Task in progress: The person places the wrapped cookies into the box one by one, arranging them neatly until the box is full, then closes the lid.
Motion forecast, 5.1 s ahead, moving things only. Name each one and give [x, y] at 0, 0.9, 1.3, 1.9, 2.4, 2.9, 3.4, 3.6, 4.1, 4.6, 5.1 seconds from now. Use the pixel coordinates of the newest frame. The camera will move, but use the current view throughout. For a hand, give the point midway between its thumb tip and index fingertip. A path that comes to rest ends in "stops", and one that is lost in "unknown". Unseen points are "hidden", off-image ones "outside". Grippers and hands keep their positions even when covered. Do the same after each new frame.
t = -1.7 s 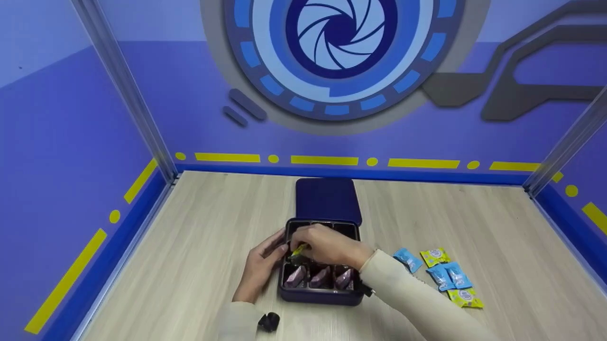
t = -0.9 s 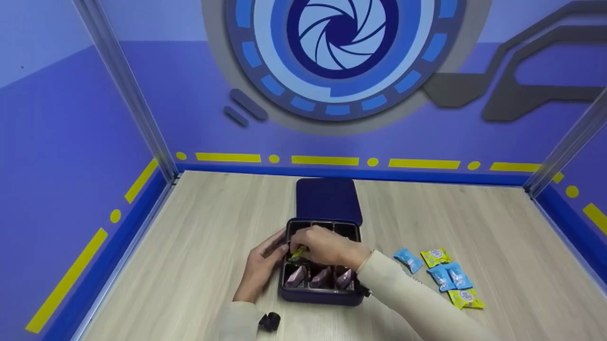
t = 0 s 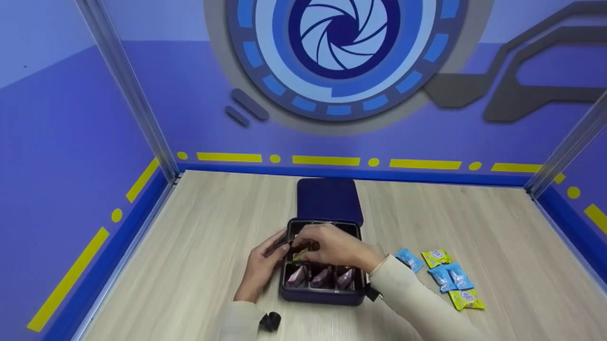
right hand: [300, 254] [326, 246] [348, 242] [380, 232] [398, 231] [414, 232] [429, 236] [430, 240] [433, 254] [434, 260] [437, 259]

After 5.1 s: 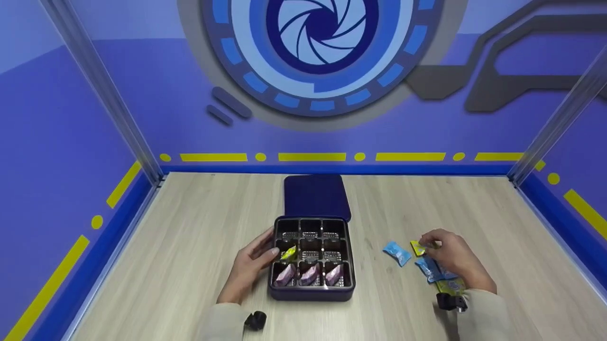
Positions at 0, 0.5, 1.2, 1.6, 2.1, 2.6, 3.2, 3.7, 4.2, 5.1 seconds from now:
yellow wrapped cookie: [419, 247] [420, 246] [422, 239] [417, 234] [415, 233] [404, 233] [382, 231] [368, 235] [358, 234] [339, 236]
right hand: [425, 251] [423, 251] [424, 243] [423, 239] [419, 237] [408, 236] [387, 235] [372, 238] [361, 238] [344, 241]

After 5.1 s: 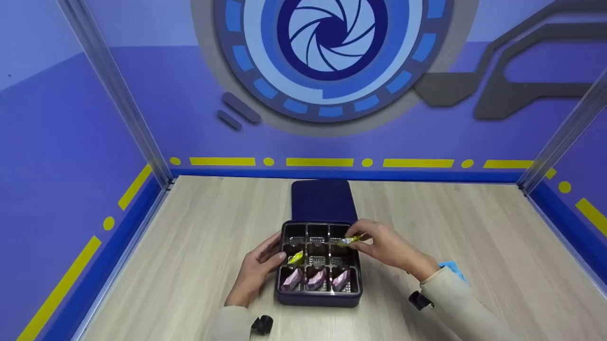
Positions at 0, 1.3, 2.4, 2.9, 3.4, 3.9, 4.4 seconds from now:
yellow wrapped cookie: [349, 241] [333, 246] [322, 250] [319, 253] [318, 257] stops
right hand: [352, 246] [334, 251] [324, 254] [320, 258] [320, 258] [319, 258] [326, 257]

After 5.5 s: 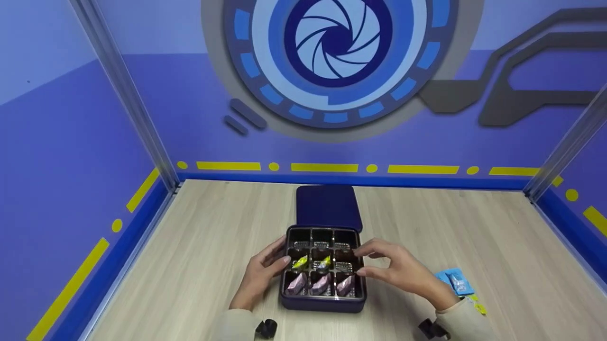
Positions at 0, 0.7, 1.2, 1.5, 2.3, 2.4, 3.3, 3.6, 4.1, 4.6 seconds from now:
yellow wrapped cookie: [476, 305] [476, 305] [476, 305] [476, 305] [476, 305] [476, 305] [476, 305] [464, 306] stops
right hand: [359, 266] [381, 266] [402, 267] [413, 267] [434, 277] [437, 278] [455, 298] [461, 304] [460, 307] [465, 316]

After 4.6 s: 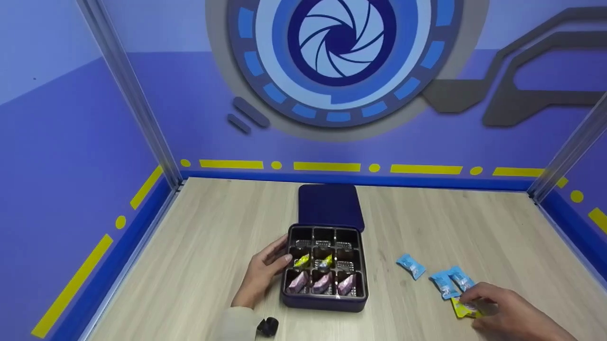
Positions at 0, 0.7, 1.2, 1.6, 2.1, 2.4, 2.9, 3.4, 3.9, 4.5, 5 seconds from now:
yellow wrapped cookie: [466, 308] [462, 307] [459, 304] [458, 301] [456, 298] [454, 299] [456, 296] [453, 294] [445, 288] [427, 276] [409, 268]
right hand: [467, 316] [462, 315] [459, 312] [459, 306] [454, 302] [455, 303] [456, 300] [454, 299] [441, 293] [424, 282] [406, 273]

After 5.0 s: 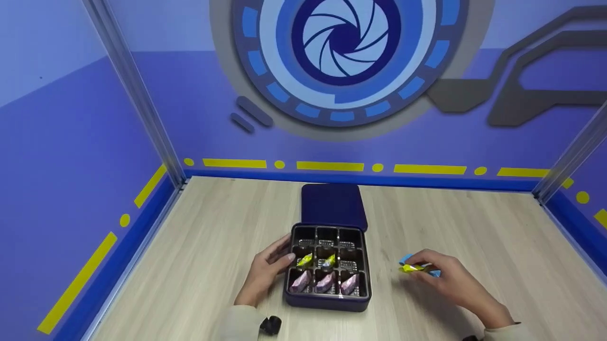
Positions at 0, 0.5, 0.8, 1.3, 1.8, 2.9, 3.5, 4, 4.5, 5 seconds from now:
yellow wrapped cookie: [413, 268] [394, 261] [385, 259] [375, 255] [365, 254] [354, 257] [352, 259] stops
right hand: [410, 274] [391, 266] [383, 263] [374, 259] [364, 259] [354, 262] stops

